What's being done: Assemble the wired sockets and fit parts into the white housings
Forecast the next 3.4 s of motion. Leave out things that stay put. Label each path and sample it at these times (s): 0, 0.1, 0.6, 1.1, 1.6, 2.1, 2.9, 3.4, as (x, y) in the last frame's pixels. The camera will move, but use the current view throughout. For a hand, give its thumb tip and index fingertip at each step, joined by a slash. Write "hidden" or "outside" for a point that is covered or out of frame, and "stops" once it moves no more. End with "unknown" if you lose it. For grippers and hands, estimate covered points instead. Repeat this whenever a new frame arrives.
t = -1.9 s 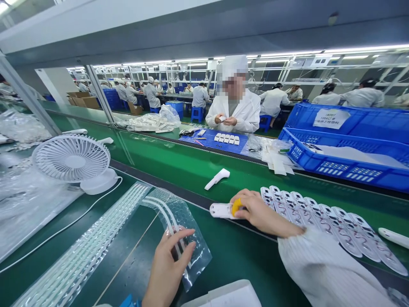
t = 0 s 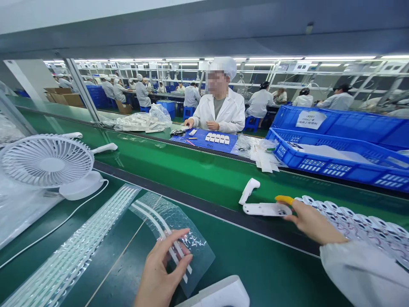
white plastic housing: (267, 209) (277, 207) (298, 216) stops
white plastic housing: (249, 190) (249, 190) (262, 195) (228, 229) (225, 236) (225, 236) (221, 243) (216, 251)
left hand: (187, 249)/(188, 230) (188, 249)/(189, 230) (187, 247)/(188, 231) (189, 248)/(184, 224) (197, 256)/(184, 221) (199, 259)/(187, 223) (194, 253)/(193, 232) (197, 261)/(199, 244)
right hand: (284, 213)/(275, 204) (294, 211)/(285, 202) (279, 189)/(266, 188) (240, 233)/(238, 226) (212, 253)/(206, 259) (203, 251)/(198, 256) (240, 262)/(229, 246) (242, 247)/(238, 246)

